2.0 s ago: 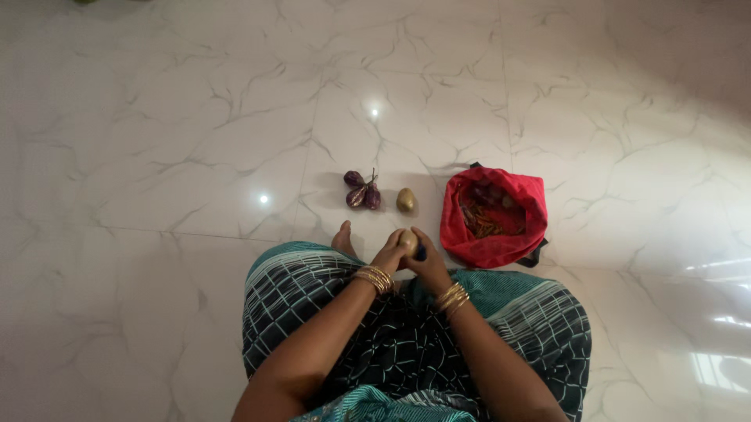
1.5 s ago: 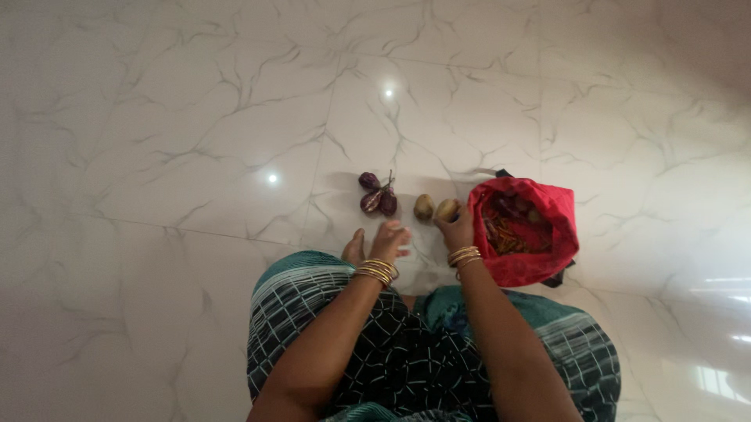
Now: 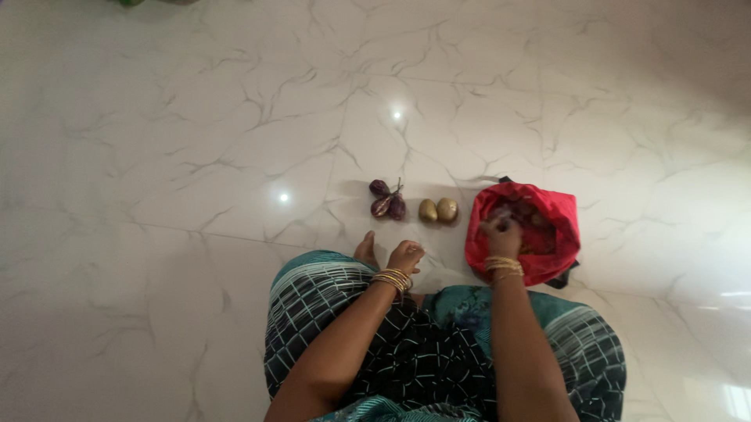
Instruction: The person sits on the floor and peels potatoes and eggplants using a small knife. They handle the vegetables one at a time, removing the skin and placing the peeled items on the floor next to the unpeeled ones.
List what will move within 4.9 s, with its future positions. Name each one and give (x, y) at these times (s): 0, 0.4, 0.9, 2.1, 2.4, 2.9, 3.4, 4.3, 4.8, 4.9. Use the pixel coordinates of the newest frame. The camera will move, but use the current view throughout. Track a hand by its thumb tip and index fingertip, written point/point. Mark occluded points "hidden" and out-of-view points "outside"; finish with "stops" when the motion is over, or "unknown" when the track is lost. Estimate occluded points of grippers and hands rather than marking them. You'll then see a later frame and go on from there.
long-stemmed purple eggplant: (501, 222) (419, 247) (425, 260) (406, 245) (429, 266) (431, 263) (430, 259) (422, 250) (425, 249) (433, 261)
small blue-handled knife: hidden (425, 256) (437, 257) (419, 263) (442, 264) (446, 260) (443, 254) (434, 256) (440, 256) (455, 256)
left hand: (426, 249)/(422, 247) (422, 241)/(426, 240) (421, 248)/(425, 249) (412, 240)/(409, 239) (431, 258)/(433, 251) (431, 258)/(433, 252) (429, 253)/(435, 244) (421, 248)/(420, 237) (423, 247)/(425, 237) (435, 254)/(437, 242)
right hand: (487, 216)/(495, 216) (426, 269)/(428, 244) (438, 265)/(440, 251) (429, 272)/(422, 262) (447, 263)/(443, 253) (450, 258)/(447, 250) (448, 255)/(444, 247) (436, 264)/(435, 256) (440, 260)/(441, 255) (450, 256)/(451, 250)

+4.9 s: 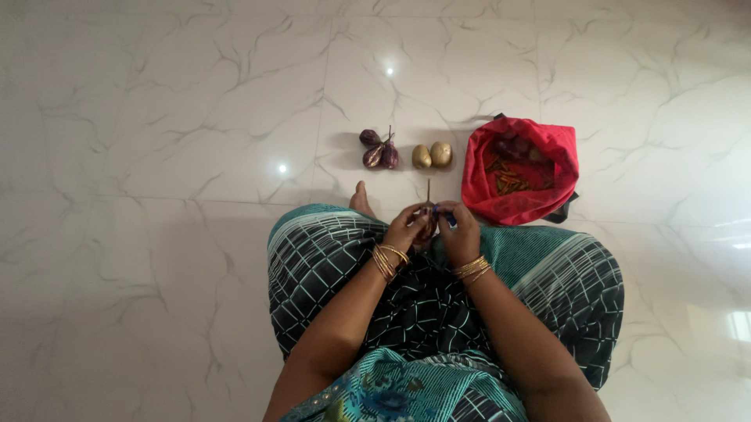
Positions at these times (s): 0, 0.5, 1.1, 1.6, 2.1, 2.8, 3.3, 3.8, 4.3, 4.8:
left hand: (426, 217)/(428, 205) (423, 215)/(425, 203) (426, 216)/(430, 205) (429, 220)/(429, 209) (417, 214)/(420, 209) (427, 221)/(430, 216) (425, 222)/(427, 218) stops

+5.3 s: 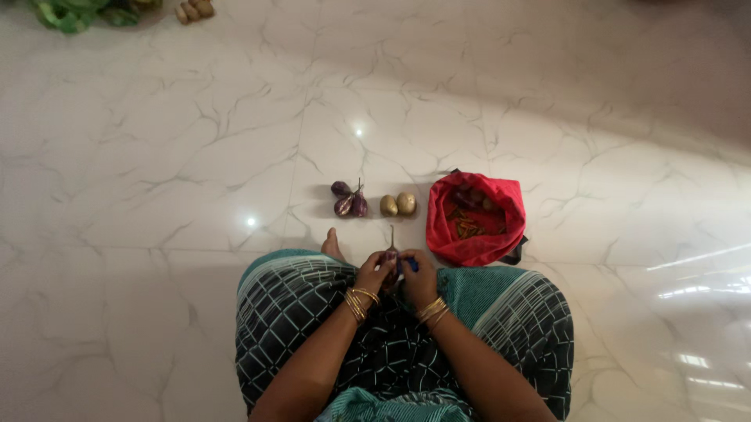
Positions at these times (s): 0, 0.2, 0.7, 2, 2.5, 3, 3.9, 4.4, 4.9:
left hand: (392, 261)/(391, 255) (388, 262)/(388, 256) (388, 262)/(387, 255) (395, 268)/(393, 259) (399, 263)/(398, 256) (404, 266)/(403, 256) (388, 253)/(386, 250) (386, 253)/(388, 248) (382, 249)/(385, 248)

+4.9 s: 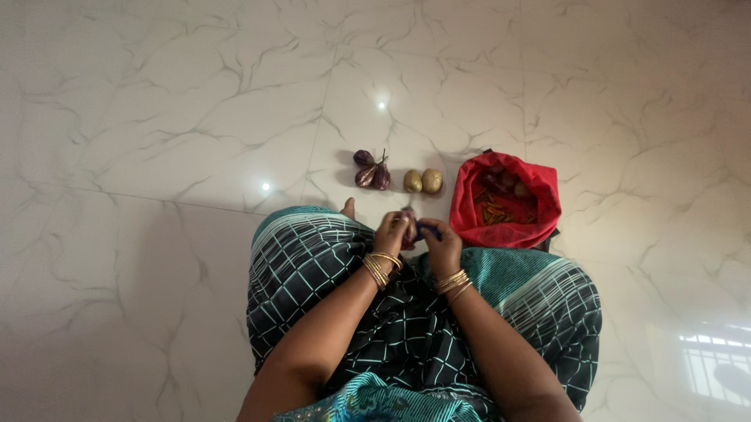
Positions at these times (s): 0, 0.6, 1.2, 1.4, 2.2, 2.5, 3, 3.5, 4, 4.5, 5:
left hand: (404, 219)/(407, 218) (423, 232)/(421, 226) (421, 228)/(422, 218) (406, 215)/(407, 213) (413, 221)/(419, 220) (408, 219)/(416, 221) (407, 220)/(411, 221) (401, 216)/(407, 212) (399, 219)/(404, 218) (403, 217)/(404, 219) (402, 218)/(398, 217)
right hand: (422, 229)/(422, 221) (430, 228)/(429, 220) (434, 225)/(434, 217) (418, 236)/(417, 227) (428, 229)/(427, 221) (425, 233)/(426, 224) (419, 236)/(417, 226) (416, 237)/(415, 228) stops

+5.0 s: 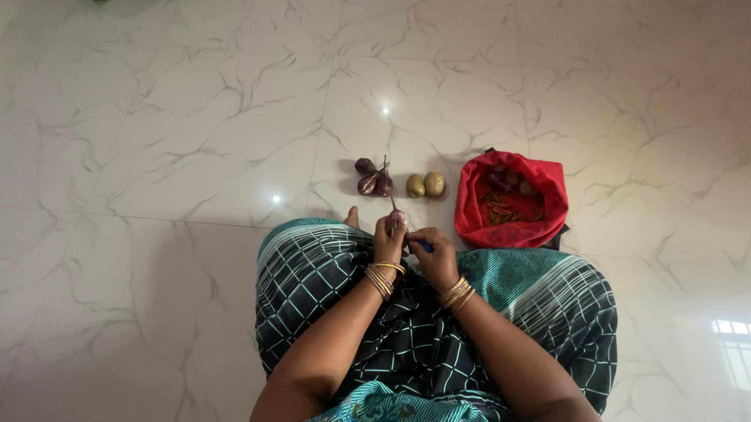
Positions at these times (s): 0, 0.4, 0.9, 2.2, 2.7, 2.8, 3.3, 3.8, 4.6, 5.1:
long-stemmed purple eggplant: (397, 225) (403, 229) (409, 233) (413, 237) (413, 236) (419, 238) (420, 240) (417, 236) (412, 231) (409, 230)
small blue-handled knife: (424, 245) (428, 240) (432, 237) (436, 236) (435, 235) (439, 233) (440, 234) (440, 231) (429, 240) (431, 239)
left hand: (403, 222)/(399, 221) (404, 225)/(405, 228) (405, 225)/(410, 222) (422, 233)/(418, 232) (420, 233)/(417, 227) (426, 236)/(425, 228) (422, 234)/(421, 232) (414, 227)/(419, 223) (413, 228)/(413, 222) (413, 226)/(412, 219)
right hand: (414, 244)/(413, 236) (419, 239)/(419, 231) (423, 235)/(422, 228) (426, 235)/(426, 228) (426, 233)/(426, 226) (429, 232)/(429, 224) (430, 232)/(430, 225) (429, 229)/(430, 222) (422, 239)/(423, 231) (424, 238)/(425, 230)

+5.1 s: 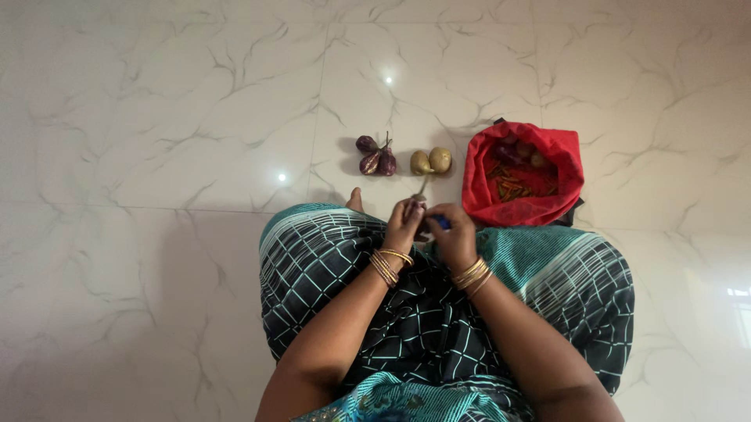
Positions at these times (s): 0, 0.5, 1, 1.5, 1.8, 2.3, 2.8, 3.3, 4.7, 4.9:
long-stemmed purple eggplant: (415, 211) (418, 213) (424, 218) (425, 226) (411, 212) (413, 214) (415, 210) (418, 215) (411, 217) (419, 225)

